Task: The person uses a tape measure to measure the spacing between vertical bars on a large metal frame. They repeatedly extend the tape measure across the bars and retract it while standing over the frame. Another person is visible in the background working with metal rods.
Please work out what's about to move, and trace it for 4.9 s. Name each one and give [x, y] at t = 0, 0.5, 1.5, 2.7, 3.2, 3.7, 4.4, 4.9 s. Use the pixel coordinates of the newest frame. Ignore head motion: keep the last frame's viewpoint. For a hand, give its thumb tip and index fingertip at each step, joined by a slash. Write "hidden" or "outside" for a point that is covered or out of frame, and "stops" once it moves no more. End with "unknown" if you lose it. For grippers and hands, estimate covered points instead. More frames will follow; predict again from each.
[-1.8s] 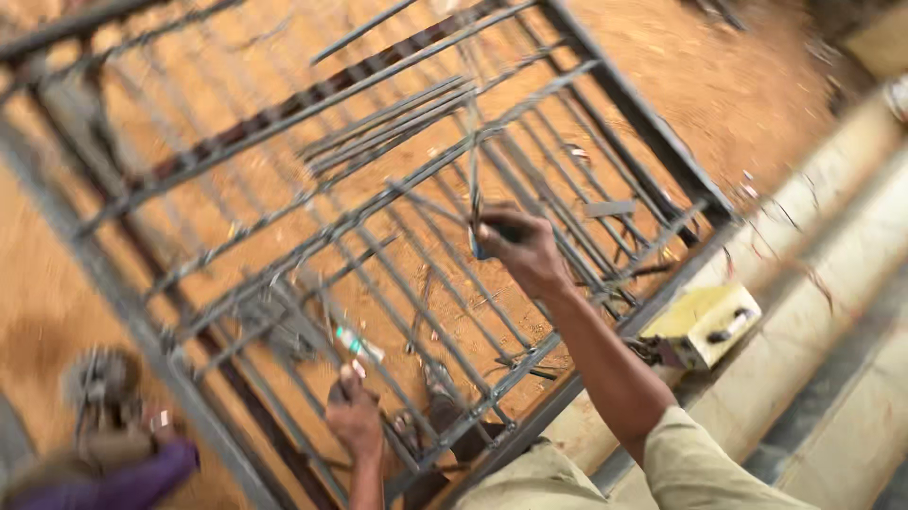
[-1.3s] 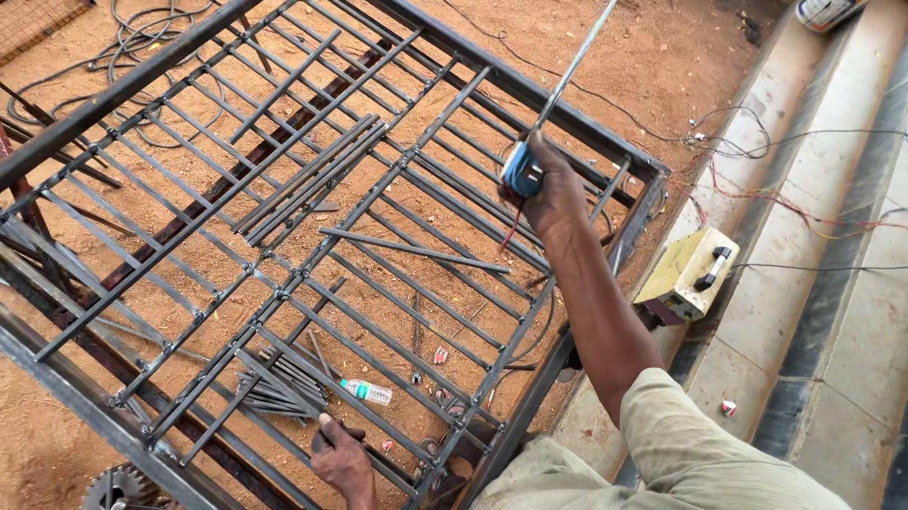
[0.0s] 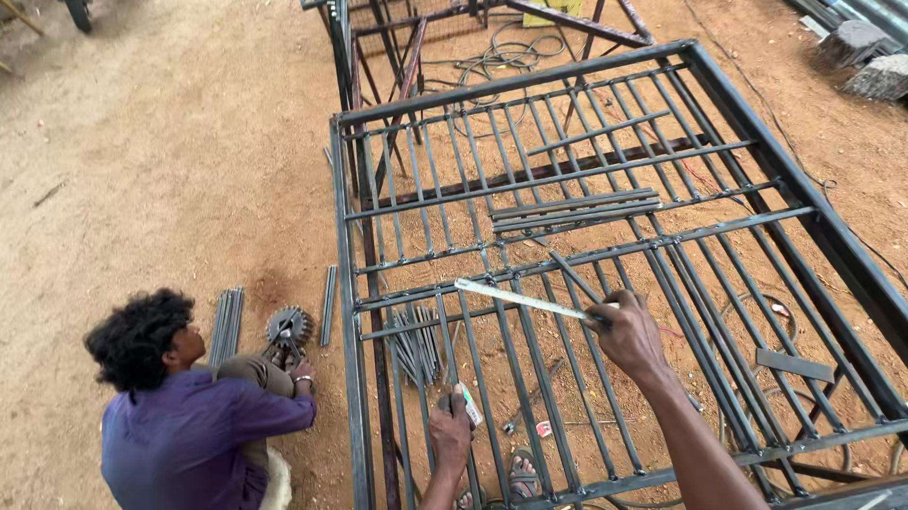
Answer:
blue tape measure: [600, 320] [593, 316] [594, 300] stops
short square steel rod: [454, 385] [458, 397] [463, 399] stops
left hand: [456, 392]/[463, 415] [462, 400]/[467, 426] [466, 405]/[472, 430] stops

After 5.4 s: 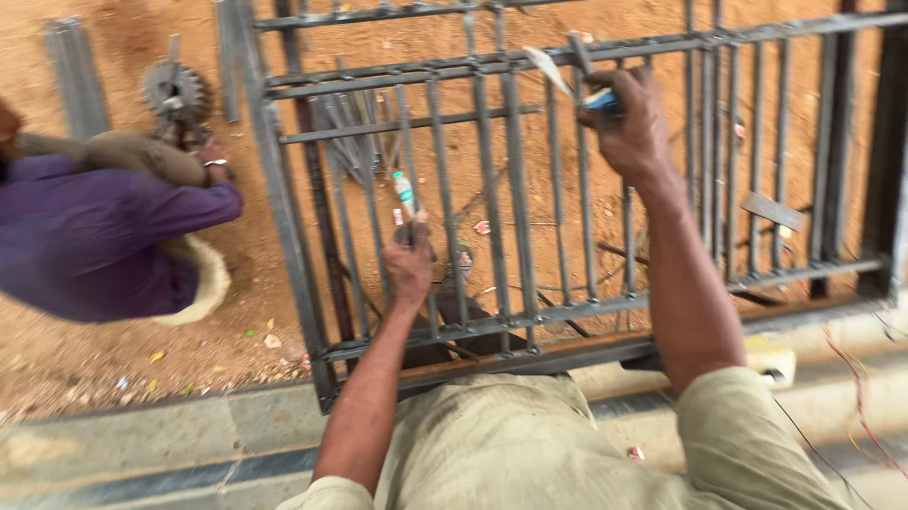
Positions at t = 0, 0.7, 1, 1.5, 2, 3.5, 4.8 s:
blue tape measure: [603, 103] [572, 183] hidden hidden hidden hidden hidden
right hand: [583, 119]/[587, 90] [564, 180]/[566, 169] [544, 157]/[548, 143] [403, 74]/[396, 71] [404, 81]/[398, 79] [423, 71]/[405, 66] [421, 72]/[408, 58]

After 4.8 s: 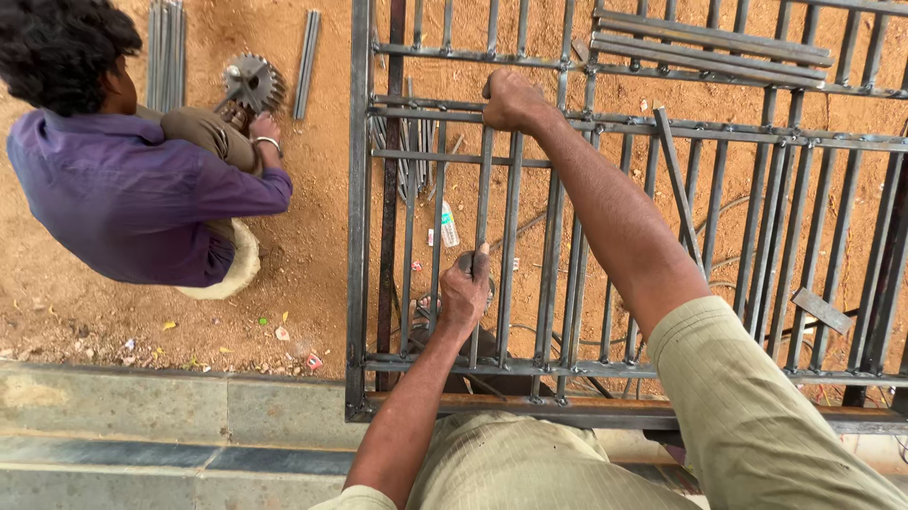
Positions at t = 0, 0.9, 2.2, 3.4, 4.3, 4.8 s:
right hand: [503, 114]/[491, 99] [493, 114]/[486, 110] [489, 118]/[482, 115] [487, 117]/[482, 116] [479, 124]/[474, 121] [479, 118]/[481, 118]

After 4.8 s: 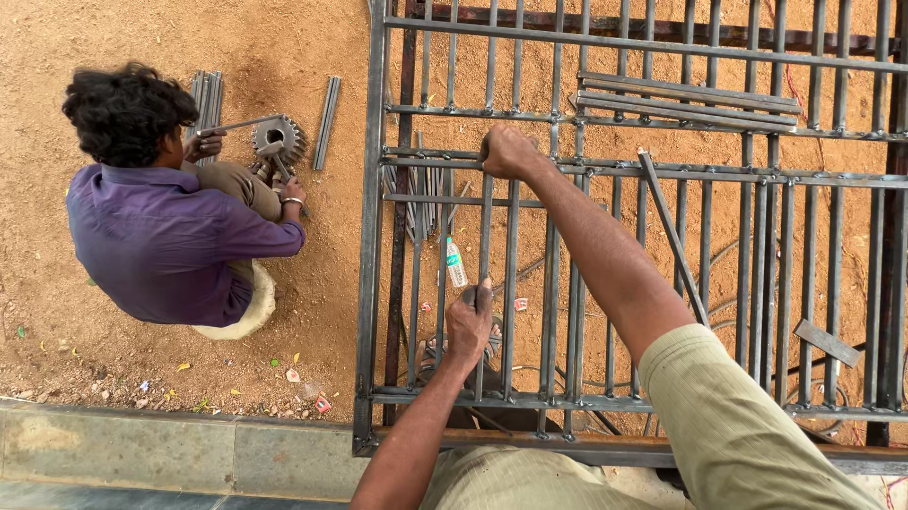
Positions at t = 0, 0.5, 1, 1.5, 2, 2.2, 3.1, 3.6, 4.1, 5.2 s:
blue tape measure: hidden hidden hidden hidden hidden hidden hidden hidden [650, 275] [650, 357]
right hand: [487, 161]/[489, 161] [488, 161]/[491, 159] [485, 163]/[489, 164] [488, 167]/[486, 167] [491, 169]/[484, 166] [495, 169]/[489, 163] [495, 167]/[487, 167] [497, 167]/[486, 167] [552, 169]/[552, 157] [659, 374]/[657, 325]

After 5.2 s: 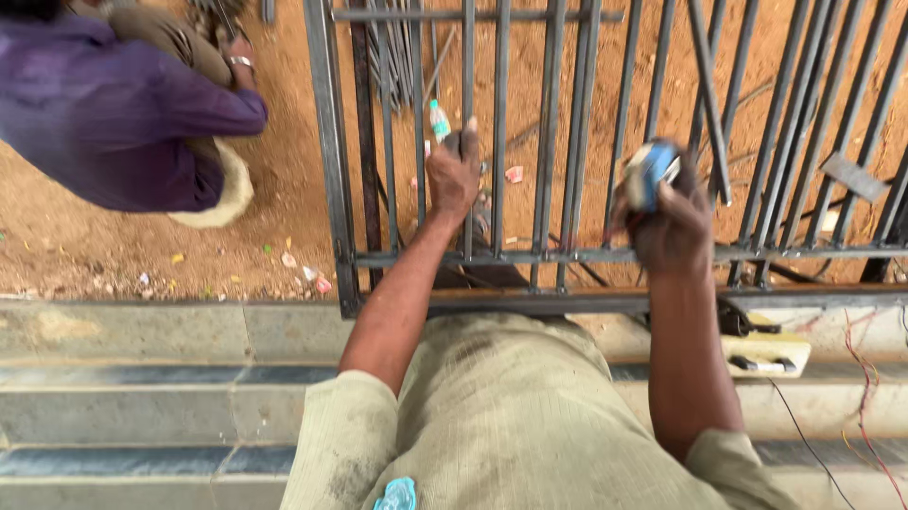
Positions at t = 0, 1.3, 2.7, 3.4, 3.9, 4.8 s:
blue tape measure: [650, 176] [678, 53] [658, 7] [657, 13] [657, 5] [657, 4]
right hand: [660, 188]/[659, 141] [646, 72]/[652, 59] [633, 27]/[639, 19] stops

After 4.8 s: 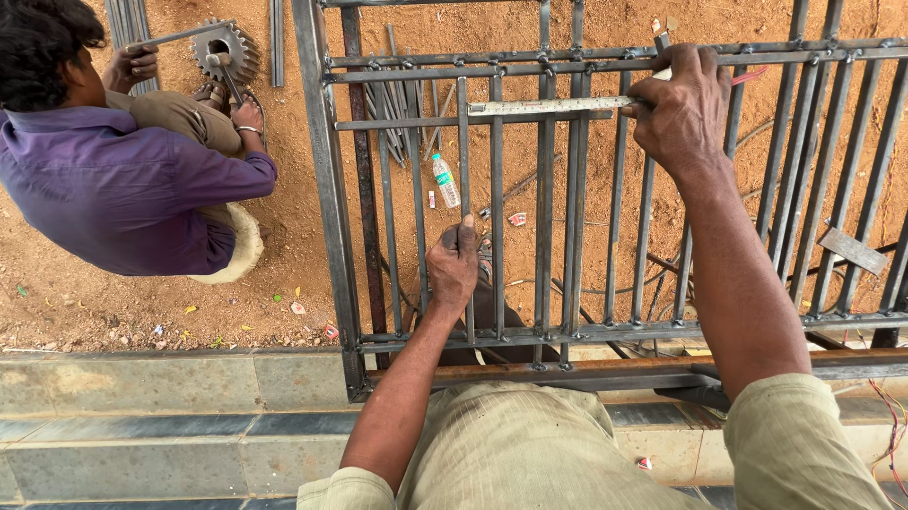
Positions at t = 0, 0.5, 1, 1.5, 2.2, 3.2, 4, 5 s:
blue tape measure: [654, 89] [654, 89] [627, 194] [655, 194] stops
short square steel rod: [467, 213] [465, 210] [459, 205] [462, 199] [469, 217] [467, 209] [467, 204] [463, 191]
left hand: [470, 225]/[473, 249] [469, 223]/[469, 245] [463, 221]/[468, 244] [466, 213]/[465, 239] [474, 221]/[474, 245] [473, 218]/[473, 237] [467, 215]/[473, 230] [462, 198]/[467, 216]
right hand: [628, 107]/[634, 99] [629, 105]/[633, 94] [617, 188]/[617, 179] [583, 192]/[586, 179] [693, 350]/[695, 350] [470, 332]/[468, 334] [470, 328]/[471, 323] [466, 328]/[465, 332]

